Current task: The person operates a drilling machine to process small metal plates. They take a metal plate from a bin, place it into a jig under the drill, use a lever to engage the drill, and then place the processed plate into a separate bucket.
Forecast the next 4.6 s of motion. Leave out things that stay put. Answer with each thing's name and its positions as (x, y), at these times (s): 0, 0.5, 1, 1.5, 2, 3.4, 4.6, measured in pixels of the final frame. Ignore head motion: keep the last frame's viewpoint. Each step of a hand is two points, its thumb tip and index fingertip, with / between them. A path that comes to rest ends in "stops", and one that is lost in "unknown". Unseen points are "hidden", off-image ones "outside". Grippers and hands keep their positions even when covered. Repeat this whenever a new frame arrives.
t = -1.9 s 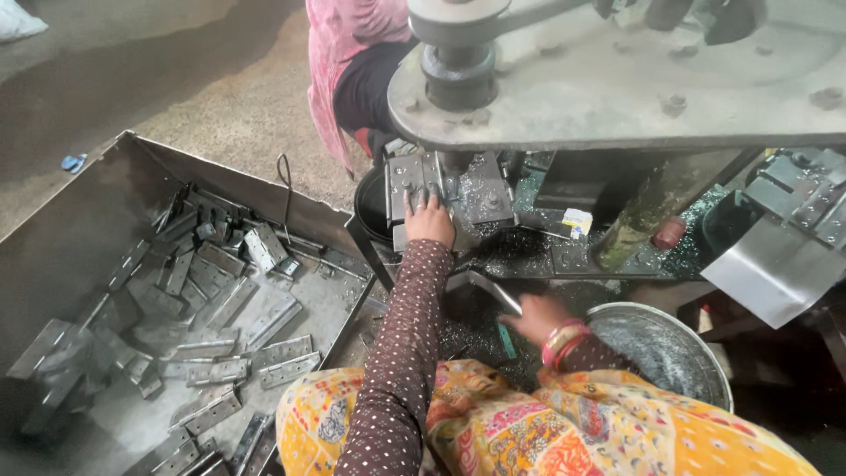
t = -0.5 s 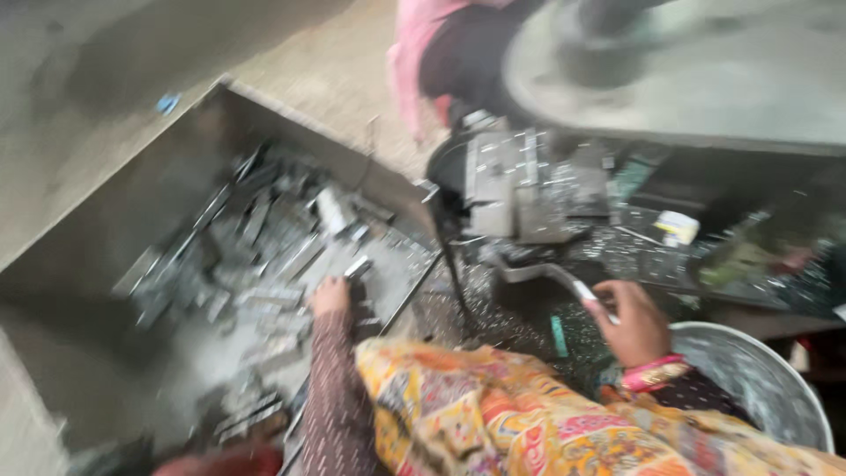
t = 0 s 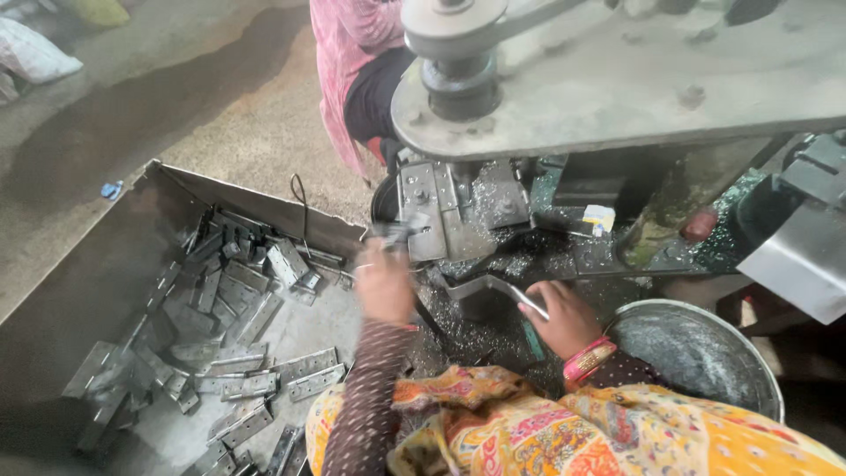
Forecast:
bent metal drill lever: (496, 283) (507, 284) (506, 284) (507, 290) (506, 305) (500, 296) (508, 290)
steel hinge plate: (395, 235) (470, 255) (470, 229) (466, 228) (465, 231) (456, 205) (473, 259)
left hand: (396, 268)/(396, 249) (454, 294)/(463, 264) (473, 268)/(465, 252) (472, 254)/(462, 240) (474, 264)/(459, 247) (462, 233)/(457, 224) (466, 264)/(462, 254)
right hand: (519, 305)/(531, 295) (524, 305)/(535, 296) (524, 308)/(534, 299) (522, 321)/(537, 298) (537, 347)/(550, 343) (529, 338)/(544, 329) (528, 295)/(551, 270)

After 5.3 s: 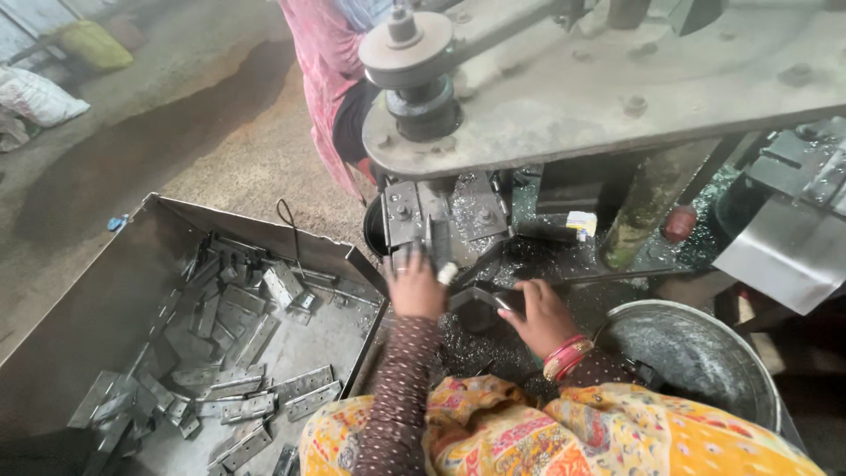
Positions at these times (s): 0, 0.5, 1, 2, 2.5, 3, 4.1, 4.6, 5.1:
steel hinge plate: (430, 243) (436, 235) (432, 229) (432, 214) (423, 201) stops
steel hinge plate: (312, 402) (312, 402) (312, 402) (312, 402) (312, 402) (312, 402) (300, 365) (298, 321) (440, 257)
left hand: (443, 272)/(421, 254) (449, 267)/(436, 248) (443, 253)/(434, 243) (438, 246)/(437, 238) (421, 260)/(418, 249) (299, 384)/(302, 364) (311, 378)/(305, 370) (301, 330)/(287, 314) (457, 291)/(438, 266)
right hand: (501, 310)/(518, 283) (516, 349)/(531, 336) (515, 350)/(528, 336) (507, 339)/(527, 330) (509, 341)/(529, 333) (508, 300)/(518, 290) (513, 302)/(521, 293) (502, 310)/(512, 301) (501, 314)/(511, 306)

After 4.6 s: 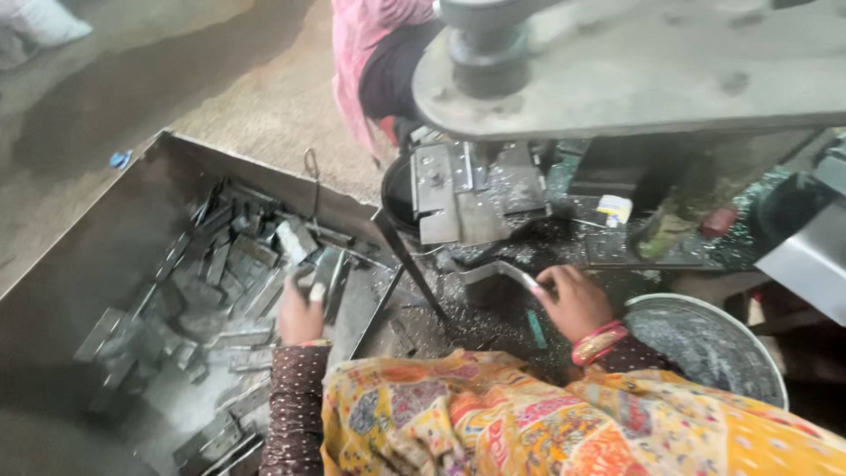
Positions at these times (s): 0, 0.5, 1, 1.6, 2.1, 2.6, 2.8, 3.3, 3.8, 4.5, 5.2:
bent metal drill lever: (502, 268) (513, 273) (509, 278) (514, 281) (507, 274) (508, 279) (507, 277) (511, 274) (515, 271) (517, 276) (517, 284)
steel hinge plate: (328, 278) (485, 226) (484, 207) (477, 202) (473, 193) (474, 185) (474, 174) (478, 192) (484, 235) (468, 224) (481, 209)
left hand: (321, 288)/(307, 271) (488, 265)/(470, 237) (486, 245)/(473, 223) (483, 229)/(470, 218) (475, 226)/(470, 215) (472, 214)/(469, 203) (467, 202)/(465, 192) (474, 229)/(471, 216) (480, 244)/(467, 233) (477, 259)/(461, 239) (484, 246)/(474, 231)
right hand: (534, 289)/(545, 281) (533, 293)/(544, 285) (533, 318)/(548, 302) (536, 325)/(552, 311) (531, 322)/(551, 311) (533, 330)/(552, 316) (534, 324)/(553, 313) (535, 296)/(554, 284) (539, 287)/(557, 267) (534, 297)/(548, 284) (532, 329)/(553, 313)

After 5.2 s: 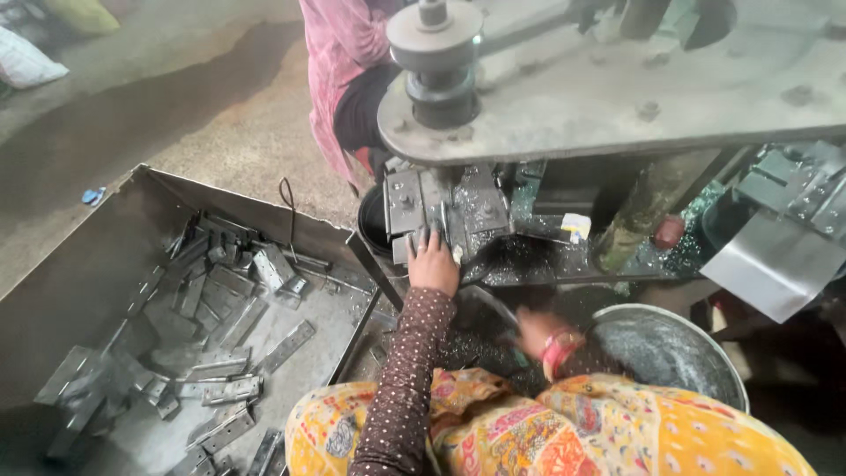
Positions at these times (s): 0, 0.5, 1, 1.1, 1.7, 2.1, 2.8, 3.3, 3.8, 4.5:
bent metal drill lever: (485, 296) (485, 297) (489, 305) (486, 294) (481, 293) (480, 299) (475, 282) stops
steel hinge plate: (444, 227) (441, 222) (441, 216) (438, 207) (431, 196) (425, 196) (439, 182) stops
steel hinge plate: (286, 348) (286, 348) (286, 348) (286, 348) (286, 348) (286, 348) (291, 336) (303, 350) (300, 342) (308, 320)
left hand: (450, 262)/(441, 248) (448, 254)/(440, 239) (448, 243)/(444, 233) (448, 242)/(443, 234) (443, 237)/(440, 231) (436, 223)/(428, 214) (305, 341)/(293, 318) (295, 335)/(296, 328) (307, 337)/(307, 329) (305, 326)/(301, 321)
right hand: (500, 338)/(520, 322) (512, 338)/(528, 329) (519, 348)/(532, 332) (515, 339)/(530, 325) (510, 338)/(526, 323) (512, 342)/(527, 333) (504, 302)/(519, 278) (506, 305)/(519, 284) (504, 307)/(516, 288) (506, 308)/(518, 291)

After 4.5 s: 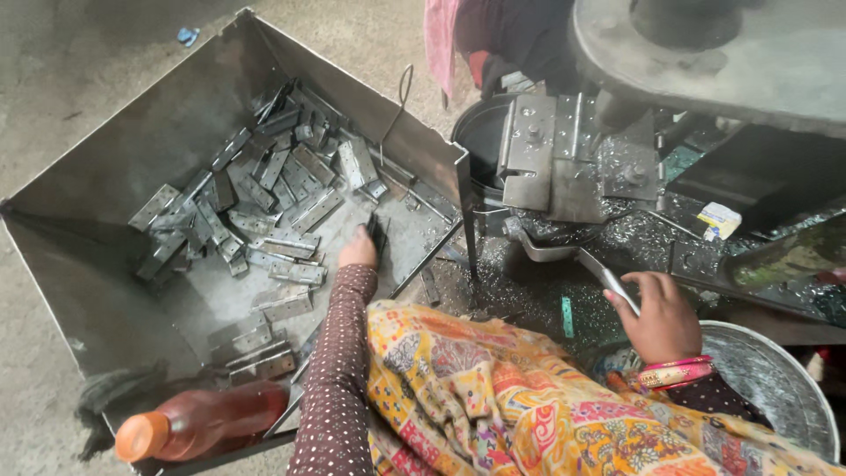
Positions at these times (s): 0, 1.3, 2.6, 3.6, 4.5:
bent metal drill lever: (583, 257) (584, 258) (573, 278) (577, 264) (568, 273)
steel hinge plate: (371, 234) (389, 226) (592, 181) (592, 164) (588, 138)
left hand: (365, 239)/(362, 233) (389, 237)/(375, 227) (572, 222)/(556, 190) (565, 202)/(557, 184) (557, 178)/(553, 171)
right hand: (608, 293)/(627, 279) (602, 297)/(622, 284) (588, 329)/(605, 322) (587, 316)/(612, 308) (583, 334)/(603, 330)

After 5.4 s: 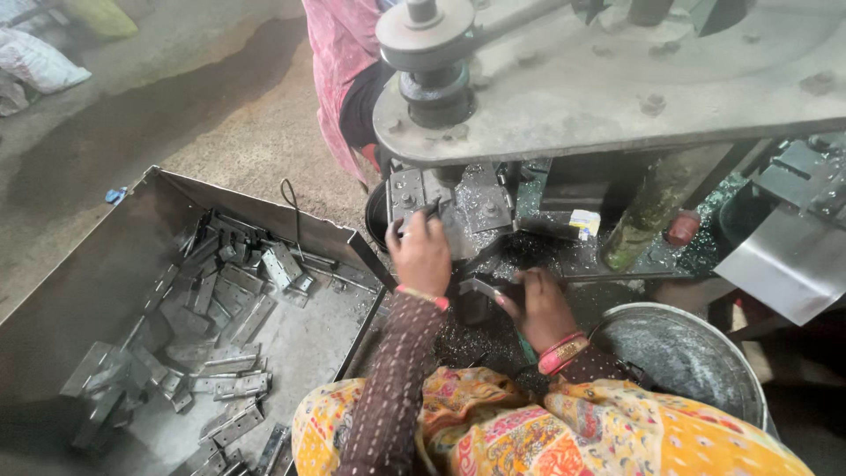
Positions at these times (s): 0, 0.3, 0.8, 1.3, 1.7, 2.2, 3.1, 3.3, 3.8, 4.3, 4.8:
bent metal drill lever: (477, 284) (479, 284) (479, 288) (489, 293) (493, 297) (495, 294) (493, 292) (494, 306) (493, 293) (484, 281) (495, 270)
steel hinge plate: (422, 218) (427, 226) (428, 232) (450, 228) (451, 224) (448, 216) (449, 206) (445, 207) (444, 186) (427, 188) (427, 188)
left hand: (438, 229)/(434, 222) (427, 245)/(417, 227) (444, 254)/(418, 235) (468, 258)/(451, 238) (465, 259)/(451, 239) (458, 258)/(448, 241) (454, 238)/(449, 226) (451, 237)/(447, 224) (445, 217)/(443, 207) (307, 362)/(300, 352) (274, 442)/(270, 439)
right hand: (500, 296)/(520, 274) (500, 298)/(520, 276) (502, 304)/(521, 283) (505, 315)/(524, 293) (515, 337)/(530, 315) (523, 347)/(539, 338) (517, 337)/(535, 327) (521, 345)/(537, 337) (524, 342)/(541, 336) (522, 311)/(545, 297) (533, 304)/(557, 288)

